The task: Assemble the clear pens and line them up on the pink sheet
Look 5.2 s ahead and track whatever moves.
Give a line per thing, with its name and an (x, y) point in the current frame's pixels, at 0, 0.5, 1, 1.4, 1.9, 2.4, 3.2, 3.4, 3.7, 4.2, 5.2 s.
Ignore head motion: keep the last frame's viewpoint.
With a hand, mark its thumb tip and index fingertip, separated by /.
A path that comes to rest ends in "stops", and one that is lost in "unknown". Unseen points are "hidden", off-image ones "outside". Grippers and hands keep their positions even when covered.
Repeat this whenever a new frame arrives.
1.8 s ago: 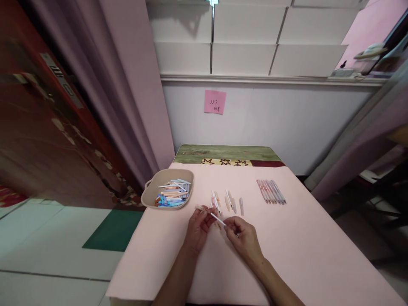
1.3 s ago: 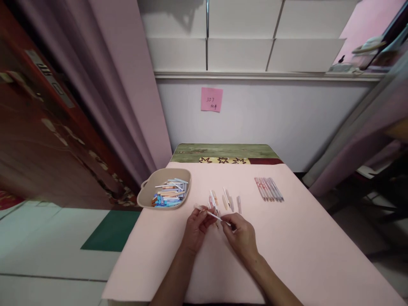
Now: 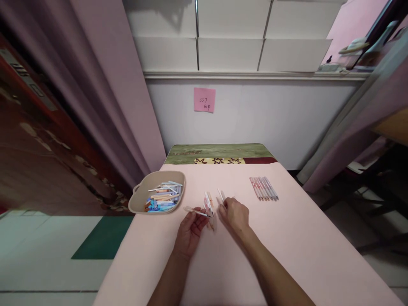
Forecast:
clear pinkish pen barrel: (192, 210) (190, 211) (190, 211) (192, 212) (192, 211) (193, 211) (194, 212) (195, 212) (195, 213) (197, 213) (250, 185)
white pen refill: (200, 213) (200, 213) (200, 215) (201, 215) (201, 216) (202, 217) (203, 218) (204, 218) (205, 219) (204, 220) (251, 189)
translucent beige pen half: (219, 201) (218, 224) (216, 224) (211, 224) (208, 224) (210, 225) (210, 224) (212, 226) (213, 226) (210, 227) (245, 203)
left hand: (196, 213)/(199, 209) (197, 214)/(198, 211) (199, 215)/(200, 212) (200, 215)/(202, 213) (200, 215)/(203, 214) (201, 216)/(204, 215) (202, 217)/(205, 216) (202, 218)/(205, 216) (203, 218)/(206, 217) (204, 219)/(206, 218) (199, 215)/(202, 218)
right hand: (224, 206)/(226, 208) (226, 227)/(224, 226) (223, 227)/(221, 224) (217, 226)/(219, 225) (217, 226)/(216, 224) (215, 227)/(216, 226) (217, 224)/(217, 233) (214, 227)/(217, 227) (214, 228)/(218, 228) (215, 226)/(217, 237) (256, 195)/(255, 197)

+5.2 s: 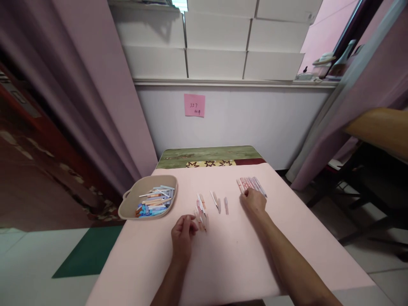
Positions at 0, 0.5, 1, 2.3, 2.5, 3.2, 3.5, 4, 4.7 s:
translucent beige pen half: (234, 203) (246, 195) stops
white pen refill: (214, 201) (214, 201) hidden (210, 198) (224, 194) (238, 188) stops
left hand: (190, 217)/(194, 219) (191, 217)/(192, 218) (192, 217)/(192, 219) (193, 218)/(193, 218) (199, 217)/(200, 213) (218, 203)/(216, 205) (214, 200)/(215, 201) (210, 201)/(211, 204) (217, 204)/(216, 207)
right hand: (246, 195)/(245, 196) (226, 196)/(226, 197) (218, 197)/(215, 197) (210, 192)/(211, 194) (223, 185)/(222, 191) (238, 186)/(236, 188) (240, 185)/(238, 188) (240, 185)/(238, 188) (237, 186)/(235, 187)

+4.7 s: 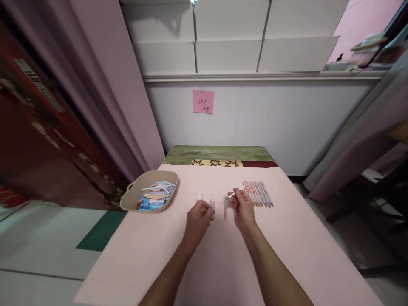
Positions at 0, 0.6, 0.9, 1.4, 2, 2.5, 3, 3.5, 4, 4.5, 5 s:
white pen refill: (236, 192) (225, 199) (225, 199) (227, 199) (222, 203) (220, 207) (195, 208) (180, 212) (180, 217) (189, 232) (186, 240)
clear pen half: (209, 210) (214, 216) (214, 216) (211, 215) (213, 215) (214, 216) (198, 216) (181, 221) (181, 226) (185, 244) (184, 251)
translucent lilac pen barrel: (225, 210) (225, 210) (225, 210) (225, 210) (225, 210) (225, 210) (225, 210) (225, 210) (217, 206) (204, 204) (192, 214)
left hand: (212, 208)/(211, 210) (215, 222)/(215, 220) (214, 222)/(215, 222) (211, 222)/(212, 222) (213, 222)/(214, 222) (214, 222)/(215, 221) (197, 212)/(199, 212) (180, 218)/(183, 214) (180, 222)/(184, 220) (186, 243)/(189, 244) (184, 248)/(190, 248)
right hand: (236, 191)/(235, 191) (226, 197)/(224, 198) (226, 197)/(224, 198) (227, 196)/(226, 199) (225, 198)/(223, 199) (221, 201)/(223, 205) (235, 194)/(230, 197) (233, 197)/(233, 202) (216, 207)/(218, 212) (198, 210)/(199, 209) (189, 225)/(191, 219)

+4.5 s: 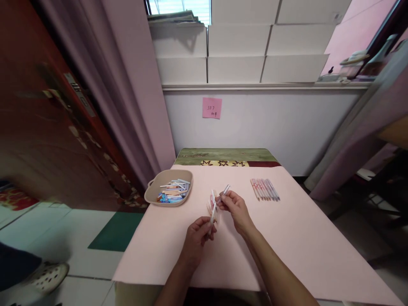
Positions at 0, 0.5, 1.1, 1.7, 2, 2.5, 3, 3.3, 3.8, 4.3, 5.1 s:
white pen refill: (213, 215) (213, 220) (222, 229) (233, 229) (241, 232) (254, 232) (245, 220) hidden hidden hidden hidden
clear pen half: (211, 224) (212, 227) (220, 234) (229, 236) (234, 238) (246, 238) (240, 231) (238, 225) (233, 215) (253, 206) (278, 194)
translucent lilac pen barrel: (226, 190) (218, 198) (224, 203) (236, 207) (244, 209) (254, 207) (244, 201) (242, 195) (233, 188) (279, 178) (272, 183)
left hand: (212, 224)/(214, 225) (213, 225)/(217, 226) (222, 231)/(226, 233) (235, 238)/(238, 240) (243, 241)/(245, 243) (257, 239)/(258, 239) (250, 229)/(251, 229) (246, 218)/(247, 219) (238, 203)/(238, 204) (208, 206)/(206, 208) (209, 203)/(209, 200)
right hand: (222, 195)/(220, 196) (217, 205)/(215, 203) (221, 217)/(220, 222) (238, 218)/(225, 219) (247, 221)/(232, 220) (257, 223)/(244, 223) (251, 213)/(238, 212) (240, 208)/(237, 215) (234, 197)/(233, 203) (280, 182)/(281, 184) (230, 199)/(229, 200)

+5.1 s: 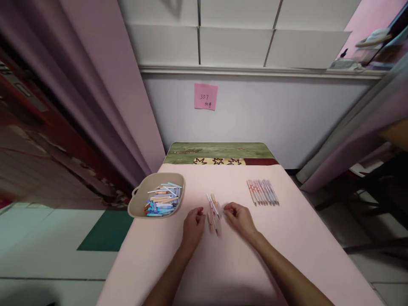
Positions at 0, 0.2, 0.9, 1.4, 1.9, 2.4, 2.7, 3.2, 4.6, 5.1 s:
white pen refill: (212, 205) (212, 205) (235, 194) (231, 206) (204, 220) (202, 221) (196, 219) (194, 218) (198, 219) (202, 223)
clear pale pink pen barrel: hidden hidden (206, 211) (203, 206) (190, 211) (189, 212) (192, 213) (189, 212) (193, 213) (198, 218)
translucent grey pen half: (219, 209) (219, 209) (219, 209) (219, 209) (219, 209) (219, 209) hidden hidden (214, 229) (211, 226)
left hand: (203, 216)/(204, 210) (197, 220)/(200, 215) (200, 215)/(200, 217) (206, 204)/(205, 209) (191, 211)/(193, 210) (190, 213)/(191, 212) (191, 214)/(192, 212) (189, 212)/(191, 210) (191, 212)/(192, 211) (197, 217)/(198, 216)
right hand: (226, 210)/(225, 211) (218, 211)/(217, 213) (235, 201)/(234, 205) (232, 217)/(233, 215) (218, 226)/(217, 228) (218, 226)/(216, 226) (206, 224)/(206, 213) (220, 211)/(224, 214) (219, 233)/(220, 237) (213, 229)/(212, 227)

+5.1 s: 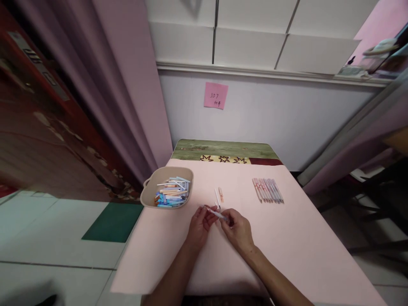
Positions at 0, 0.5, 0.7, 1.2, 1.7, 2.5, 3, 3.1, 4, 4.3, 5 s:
white pen refill: (214, 212) (213, 222) (215, 225) (211, 225) (211, 226) (212, 225) (221, 225) (228, 222) hidden hidden hidden
clear pale pink pen barrel: (208, 209) (205, 218) (204, 220) (202, 222) (203, 220) (206, 219) (217, 220) (224, 215) (269, 195) (281, 190) (281, 190)
translucent grey pen half: (221, 217) (219, 227) (224, 234) (218, 232) (218, 234) (219, 235) (230, 233) (237, 229) (276, 208) (287, 202) (287, 202)
left hand: (207, 208)/(208, 208) (208, 220)/(207, 218) (208, 222)/(208, 220) (208, 223)/(208, 221) (209, 223)/(209, 221) (211, 223)/(210, 220) (219, 224)/(218, 216) (216, 222)/(217, 215) (210, 221)/(206, 217) (209, 222)/(206, 219) (218, 220)/(216, 222)
right hand: (223, 219)/(222, 218) (225, 228)/(225, 233) (224, 234)/(226, 229) (223, 233)/(224, 235) (223, 234)/(223, 240) (221, 236)/(222, 246) (234, 237)/(233, 240) (243, 229)/(241, 232) (271, 198)/(271, 197) (226, 204)/(227, 208) (219, 197)/(219, 196)

